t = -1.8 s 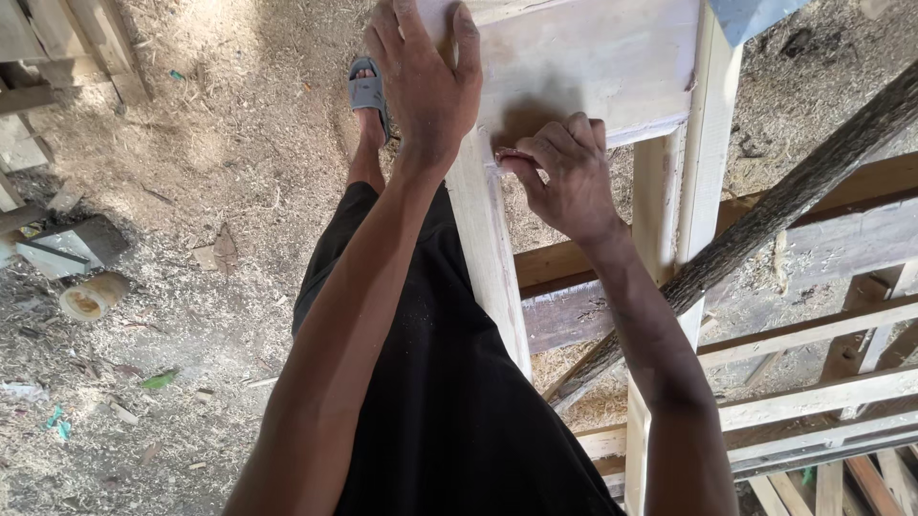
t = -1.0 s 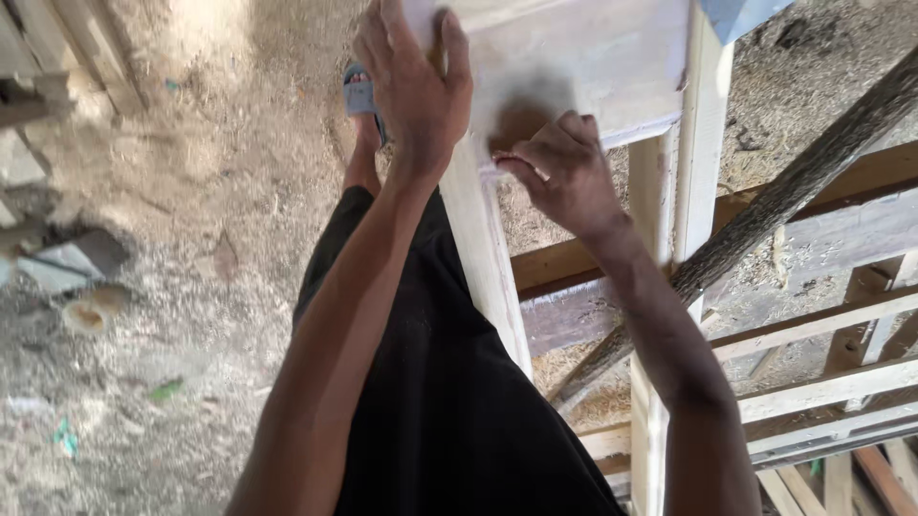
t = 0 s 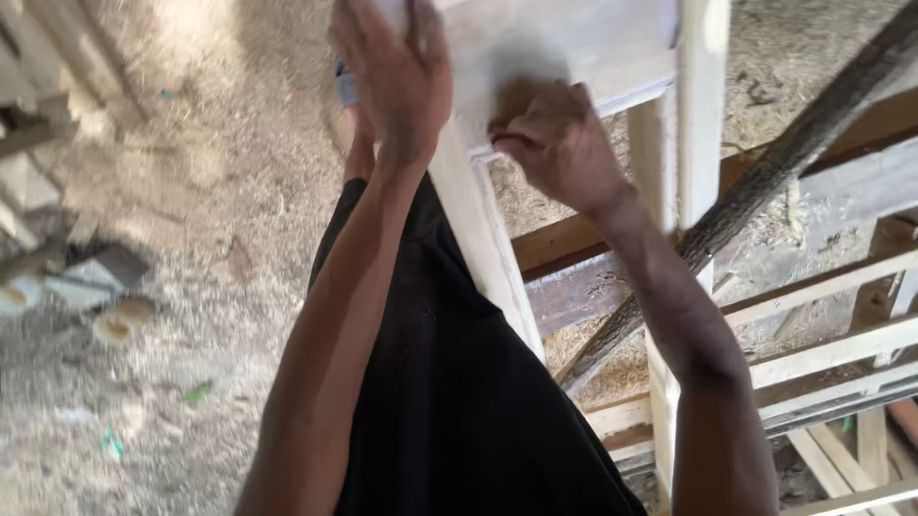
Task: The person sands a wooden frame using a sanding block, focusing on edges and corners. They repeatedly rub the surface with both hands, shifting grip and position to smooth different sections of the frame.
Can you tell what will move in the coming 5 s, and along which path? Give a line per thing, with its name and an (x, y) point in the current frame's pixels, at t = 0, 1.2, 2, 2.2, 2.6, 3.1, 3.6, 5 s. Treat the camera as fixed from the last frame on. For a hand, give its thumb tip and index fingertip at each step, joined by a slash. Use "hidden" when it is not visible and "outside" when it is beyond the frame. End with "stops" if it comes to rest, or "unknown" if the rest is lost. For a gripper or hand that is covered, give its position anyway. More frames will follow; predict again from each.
small folded reddish-brown sandpaper: (509, 138) (500, 164) (519, 162) (519, 159) (540, 150) (548, 138) (587, 132) (540, 129)
left hand: (428, 11)/outside (442, 16)/outside (479, 179)/(483, 136) (507, 183)/(502, 162) (487, 191)/(486, 182) (515, 157)/(511, 142) outside outside
right hand: (493, 143)/(509, 144) (504, 164)/(490, 158) (524, 166)/(509, 161) (517, 168)/(507, 152) (530, 157)/(523, 172) (544, 134)/(544, 147) (593, 118)/(576, 126) (564, 117)/(536, 118)

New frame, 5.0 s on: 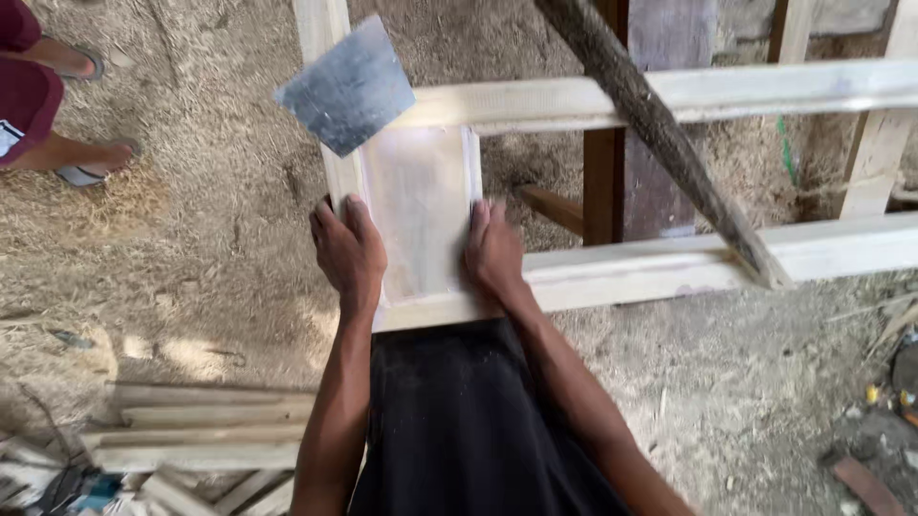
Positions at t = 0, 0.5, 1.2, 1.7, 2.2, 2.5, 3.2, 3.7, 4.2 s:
small folded reddish-brown sandpaper: (486, 209) (487, 157) (481, 140) (485, 158) (487, 189) (488, 153) (496, 138) (489, 169) (490, 182)
right hand: (481, 195)/(481, 202) (487, 156)/(469, 191) (482, 137)/(467, 175) (481, 158)/(480, 166) (475, 184)/(504, 175) (484, 160)/(488, 158) (491, 137)/(485, 153) (479, 171)/(475, 172) (480, 172)/(476, 179)

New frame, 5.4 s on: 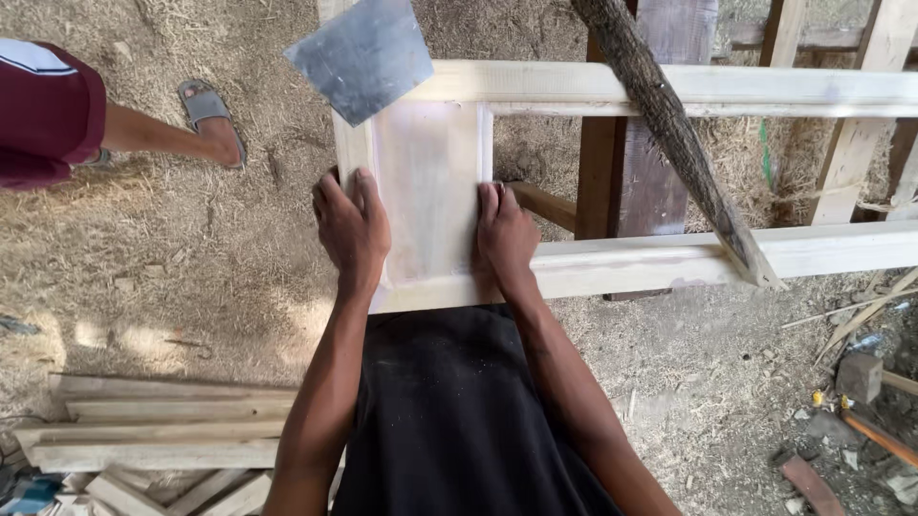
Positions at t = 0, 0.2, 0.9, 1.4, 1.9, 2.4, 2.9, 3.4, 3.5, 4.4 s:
small folded reddish-brown sandpaper: (498, 189) (498, 130) (499, 145) (500, 116) (506, 126) (508, 152) (505, 192) (503, 201) (500, 191) (515, 163)
left hand: (365, 166)/(341, 168) (365, 166)/(337, 164) (367, 168)/(340, 165) (367, 168)/(339, 162) (368, 166)/(341, 163) (376, 174)/(345, 173) (379, 171)/(349, 169) (422, 188)/(393, 156) (471, 189)/(463, 152) (479, 211)/(462, 165)
right hand: (486, 183)/(493, 188) (489, 127)/(492, 137) (492, 145)/(494, 164) (490, 109)/(492, 115) (492, 125)/(497, 136) (499, 155)/(501, 159) (498, 180)/(502, 187) (493, 196)/(504, 214) (494, 194)/(505, 213) (513, 159)/(515, 176)

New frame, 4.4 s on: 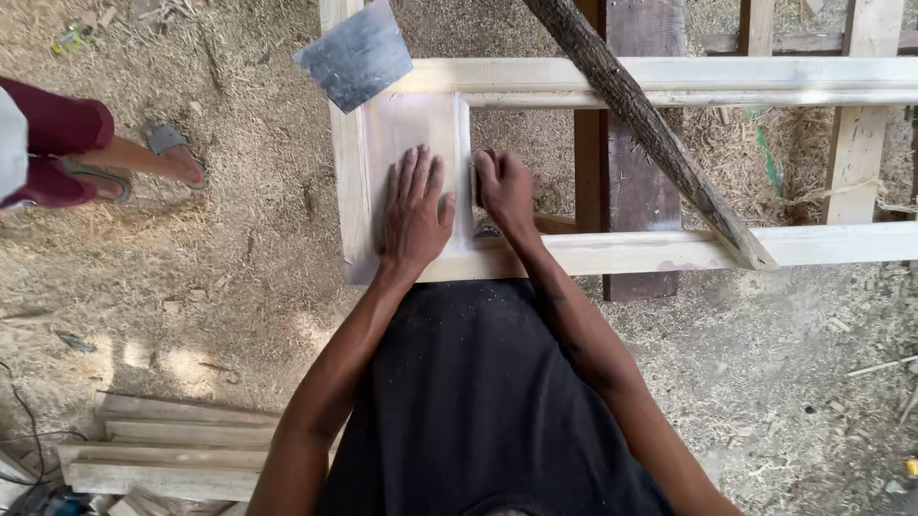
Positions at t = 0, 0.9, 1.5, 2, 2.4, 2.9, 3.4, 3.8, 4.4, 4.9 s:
small folded reddish-brown sandpaper: (486, 156) (466, 130) (461, 110) (457, 122) (459, 113) (459, 104) (459, 109) (458, 100) (461, 100) (455, 117)
left hand: (452, 192)/(435, 152) (447, 188)/(444, 142) (451, 179)/(440, 134) (440, 164)/(435, 120) (440, 153)/(434, 113) (430, 142)/(428, 106) (436, 142)/(433, 105) (436, 140)/(434, 106) stops
right hand: (484, 152)/(488, 169) (459, 133)/(466, 122) (457, 125)/(457, 119) (454, 126)/(454, 116) (451, 117)/(451, 108) (455, 116)/(455, 107) (454, 110)/(453, 103) (453, 110)/(453, 101) (453, 105)/(453, 104) (452, 119)/(451, 114)

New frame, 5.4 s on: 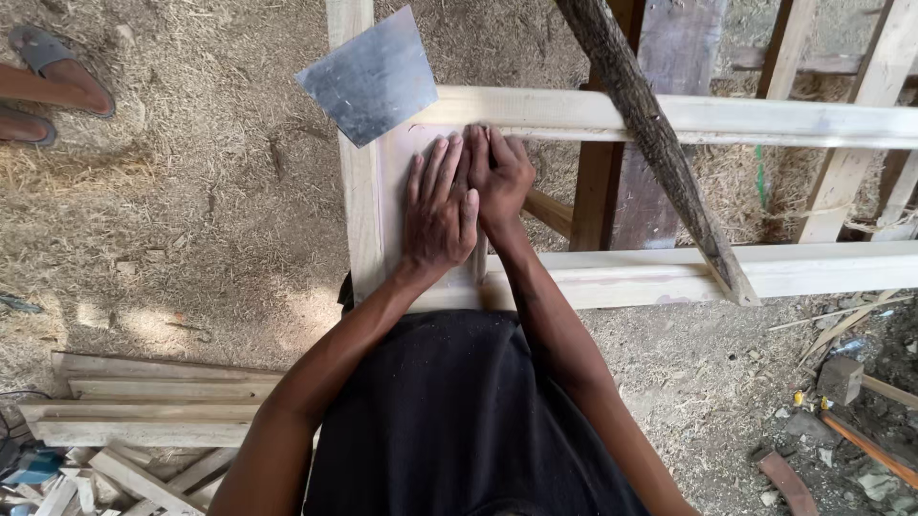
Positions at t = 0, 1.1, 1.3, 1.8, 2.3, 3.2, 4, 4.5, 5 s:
small folded reddish-brown sandpaper: (483, 132) (498, 153) (498, 161) (501, 140) (502, 155) (497, 130) (501, 136) (500, 161) (502, 145)
left hand: (472, 194)/(465, 149) (473, 201)/(478, 167) (471, 204)/(476, 163) (469, 208)/(476, 163) (468, 206)/(477, 160) (474, 204)/(469, 147) (476, 205)/(469, 147) (474, 197)/(469, 146) (464, 187)/(464, 141)
right hand: (480, 143)/(482, 132) (491, 155)/(502, 178) (490, 157)/(502, 179) (493, 143)/(504, 164) (493, 163)/(507, 176) (485, 134)/(500, 162) (489, 142)/(502, 165) (486, 153)/(505, 159) (489, 145)/(501, 168)

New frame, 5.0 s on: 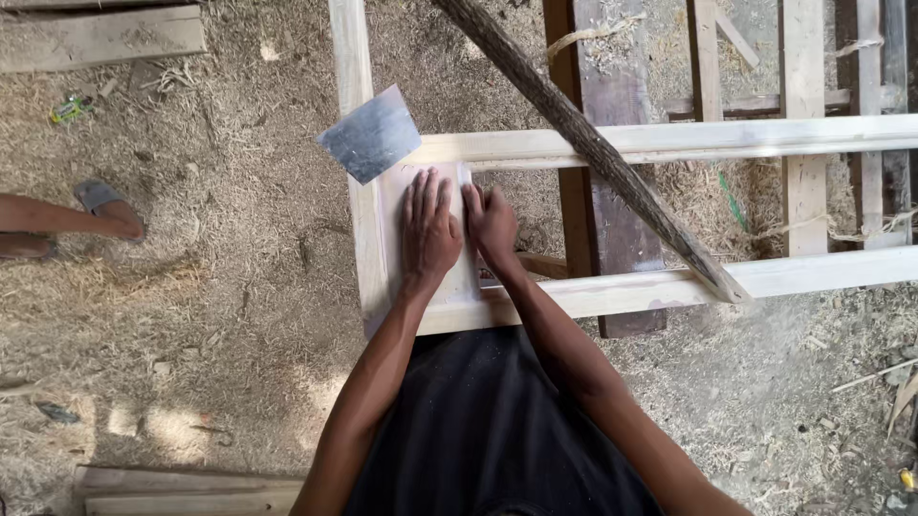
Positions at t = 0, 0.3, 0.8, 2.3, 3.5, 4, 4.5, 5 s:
small folded reddish-brown sandpaper: (478, 191) (478, 222) (485, 220) (472, 214) (473, 178) (532, 200) (478, 244) (484, 218)
left hand: (447, 216)/(444, 180) (447, 216)/(444, 181) (446, 216)/(443, 182) (453, 206)/(444, 186) (460, 203)/(449, 183) (471, 211)/(435, 170) (459, 278)/(427, 257) (441, 303)/(410, 291)
right hand: (466, 190)/(480, 210) (472, 214)/(479, 215) (476, 219)/(484, 211) (464, 203)/(469, 209) (473, 173)/(461, 206) (527, 197)/(524, 208) (467, 247)/(471, 250) (486, 235)/(499, 250)

